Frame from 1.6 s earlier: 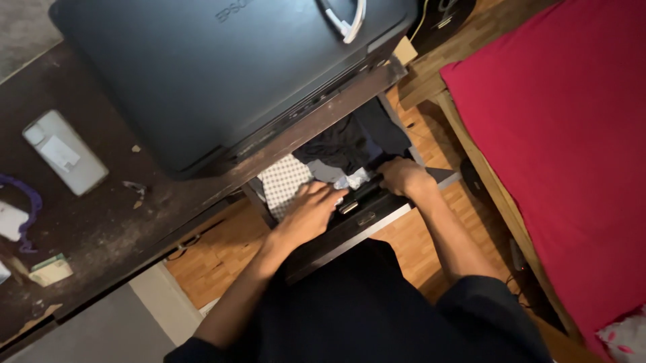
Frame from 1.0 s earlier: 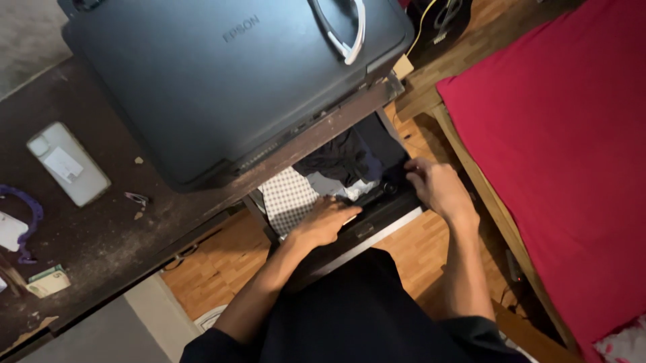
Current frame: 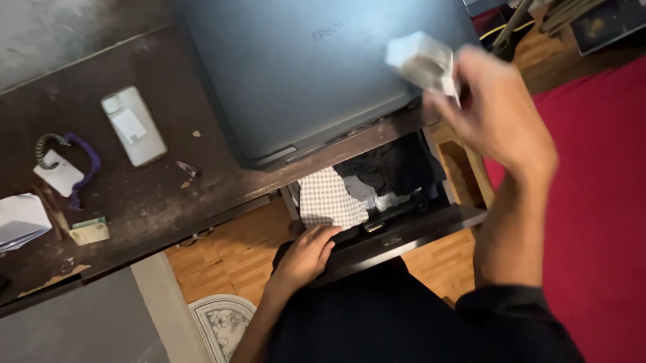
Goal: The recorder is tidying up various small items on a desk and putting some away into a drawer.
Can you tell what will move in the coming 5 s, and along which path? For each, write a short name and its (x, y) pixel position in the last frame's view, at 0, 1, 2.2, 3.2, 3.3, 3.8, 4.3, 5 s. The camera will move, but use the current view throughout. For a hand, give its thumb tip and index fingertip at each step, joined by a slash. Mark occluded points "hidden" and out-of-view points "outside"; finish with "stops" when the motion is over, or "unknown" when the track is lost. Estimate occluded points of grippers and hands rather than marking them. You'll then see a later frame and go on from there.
white-framed sunglasses: (426, 66) (387, 206) (398, 205) stops
silver pill blister pack: hidden hidden outside (355, 71) (363, 115) (378, 222) (407, 197) (346, 271)
small black zip pouch: hidden hidden hidden hidden hidden (340, 242) (357, 235) (327, 222)
left hand: (334, 244)/(340, 229) (337, 245)/(343, 223) (283, 255)/(284, 241) (192, 224)/(191, 218) (190, 219)/(188, 211) (304, 240)/(307, 232) (348, 242)/(343, 238) (323, 227)/(326, 198)
right hand: (433, 90)/(458, 76) (411, 207)/(401, 193) (370, 36)/(374, 16) (363, 80)/(372, 76) (376, 121)/(378, 113) (394, 230)/(385, 214) (405, 208)/(403, 201) (318, 266)/(336, 243)

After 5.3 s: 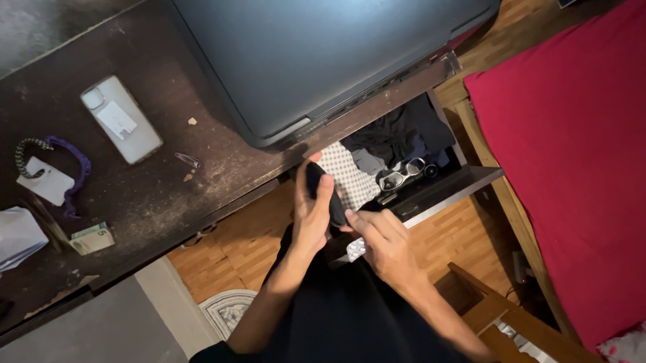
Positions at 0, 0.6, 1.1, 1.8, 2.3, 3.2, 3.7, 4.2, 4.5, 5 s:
silver pill blister pack: (356, 248) (387, 200) (379, 224) (371, 216) (366, 210) (338, 213) (334, 212) hidden hidden hidden
small black zip pouch: (325, 197) (348, 229) (345, 222) (341, 218) (340, 208) (339, 208) (341, 207) (339, 230) (330, 249) (330, 208)
left hand: (332, 178)/(322, 156) (351, 248)/(360, 187) (334, 220)/(352, 184) (343, 226)/(347, 191) (339, 214)/(337, 181) (334, 223)/(332, 169) (331, 226)/(335, 170) (334, 222)/(344, 179) (335, 212)/(348, 214) (322, 170)/(325, 177)
right hand: (347, 230)/(350, 215) (376, 202)/(378, 198) (355, 230)/(362, 222) (362, 222)/(364, 211) (355, 219)/(359, 200) (347, 230)/(348, 215) (346, 233)/(338, 217) (361, 206)/(352, 186) (351, 219)/(350, 209) (330, 263)/(332, 256)

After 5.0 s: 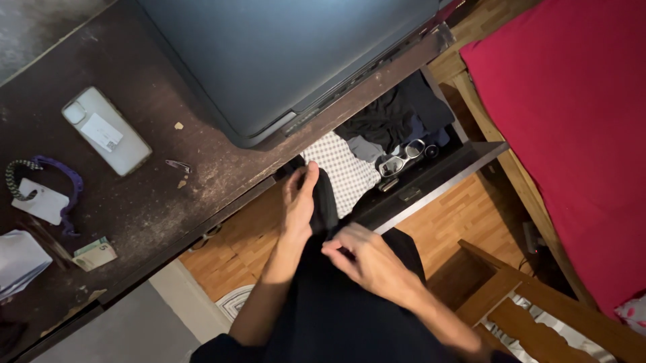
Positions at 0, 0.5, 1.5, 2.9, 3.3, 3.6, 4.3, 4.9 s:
small black zip pouch: (323, 205) (358, 193) (351, 211) hidden hidden hidden hidden hidden
folded banknote: (94, 254) (94, 254) (94, 254) (94, 254) (94, 254) (89, 259) (127, 254) (265, 232)
left hand: (313, 165)/(319, 172) (336, 183)/(336, 175) (331, 207)/(341, 181) (175, 191)/(157, 189) (74, 248)/(45, 244) (85, 279)/(59, 257) (138, 264)/(126, 268) (247, 253)/(241, 251)
right hand: (328, 261)/(329, 253) (361, 214)/(376, 162) (358, 211)/(351, 208) (381, 184)/(382, 173) (392, 177)/(396, 169) (394, 175)/(399, 168) (391, 177)/(396, 169) (282, 250)/(275, 231)

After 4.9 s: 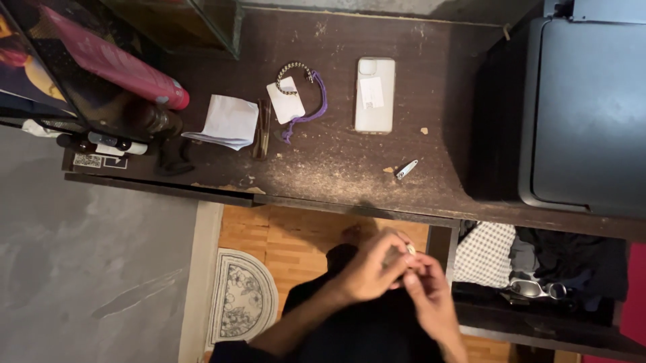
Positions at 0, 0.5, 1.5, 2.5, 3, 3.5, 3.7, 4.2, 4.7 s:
folded banknote: (410, 250) (422, 264) (362, 158) stops
folded white paper: (230, 122) (230, 122) (343, 200) (354, 212) (382, 212) (402, 249) (443, 264) (606, 329) (623, 318)
left hand: (411, 261)/(403, 254) (269, 169)/(259, 136) (346, 224)/(338, 209) (333, 196)/(348, 174) (365, 212)/(363, 193) (402, 265)/(416, 237) (446, 280)/(464, 249) (501, 277)/(479, 230) (498, 227)/(462, 213)
right hand: (413, 275)/(413, 255) (424, 270)/(424, 263) (348, 231)/(354, 185) (372, 228)/(379, 198) (403, 218)/(393, 213) (431, 244)/(424, 236) (472, 278)/(486, 265) (614, 345)/(618, 330) (632, 320)/(639, 298)

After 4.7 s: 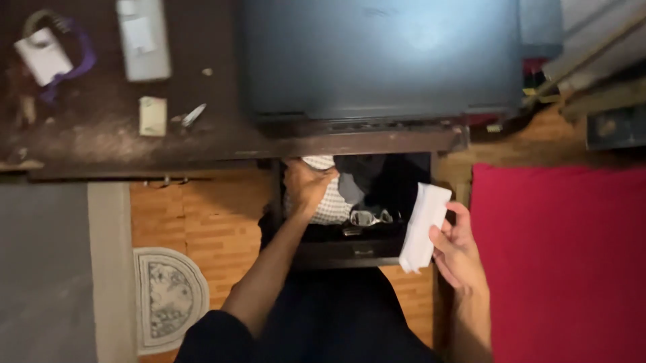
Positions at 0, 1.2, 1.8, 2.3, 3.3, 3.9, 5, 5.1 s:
folded white paper: (424, 227) (349, 236) (275, 190) (293, 180) hidden hidden hidden hidden
checkered cloth: (326, 197) (334, 170) (347, 169) (344, 173) (351, 172) (341, 172) stops
left hand: (334, 168)/(305, 161) (364, 176)/(324, 147) (367, 187)/(334, 159) (370, 194)/(328, 159) (356, 207)/(326, 169) (361, 203)/(333, 170) stops
right hand: (433, 227)/(440, 206) (356, 247)/(335, 205) (275, 167)/(279, 175) (295, 147)/(297, 142) (304, 168)/(315, 152) (295, 176)/(289, 150) (291, 164)/(294, 158) (291, 165)/(294, 158)

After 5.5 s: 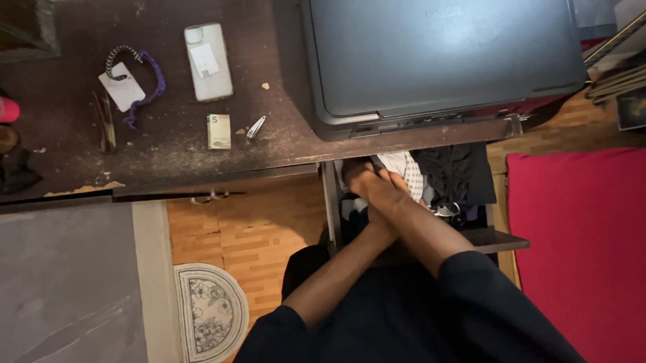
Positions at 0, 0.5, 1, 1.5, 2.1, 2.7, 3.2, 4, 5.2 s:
dark wooden drawer: (414, 205) (414, 205) (414, 205) (414, 205) (414, 205) (436, 224) (431, 198) hidden hidden
checkered cloth: (403, 171) (405, 181) (384, 199) (416, 210) (411, 194) (411, 194) (411, 194) hidden hidden
purple braided bracelet: (159, 82) (159, 82) (159, 82) (159, 82) (159, 82) (159, 82) (159, 82) (159, 82) (226, 146)
left hand: (420, 205)/(396, 175) (396, 189)/(360, 156) (408, 204)/(405, 172) (409, 203)/(391, 164) (474, 203)/(447, 162) (460, 217)/(435, 200) (365, 177)/(359, 199) (196, 174)/(192, 183) (182, 177)/(200, 173)
right hand: (335, 172)/(334, 163) (337, 203)/(335, 181) (410, 218)/(410, 181) (453, 196)/(464, 161) (453, 205)/(447, 163) (493, 274)/(487, 249) (491, 228)/(498, 211) (423, 183)/(463, 170) (223, 134)/(214, 118)

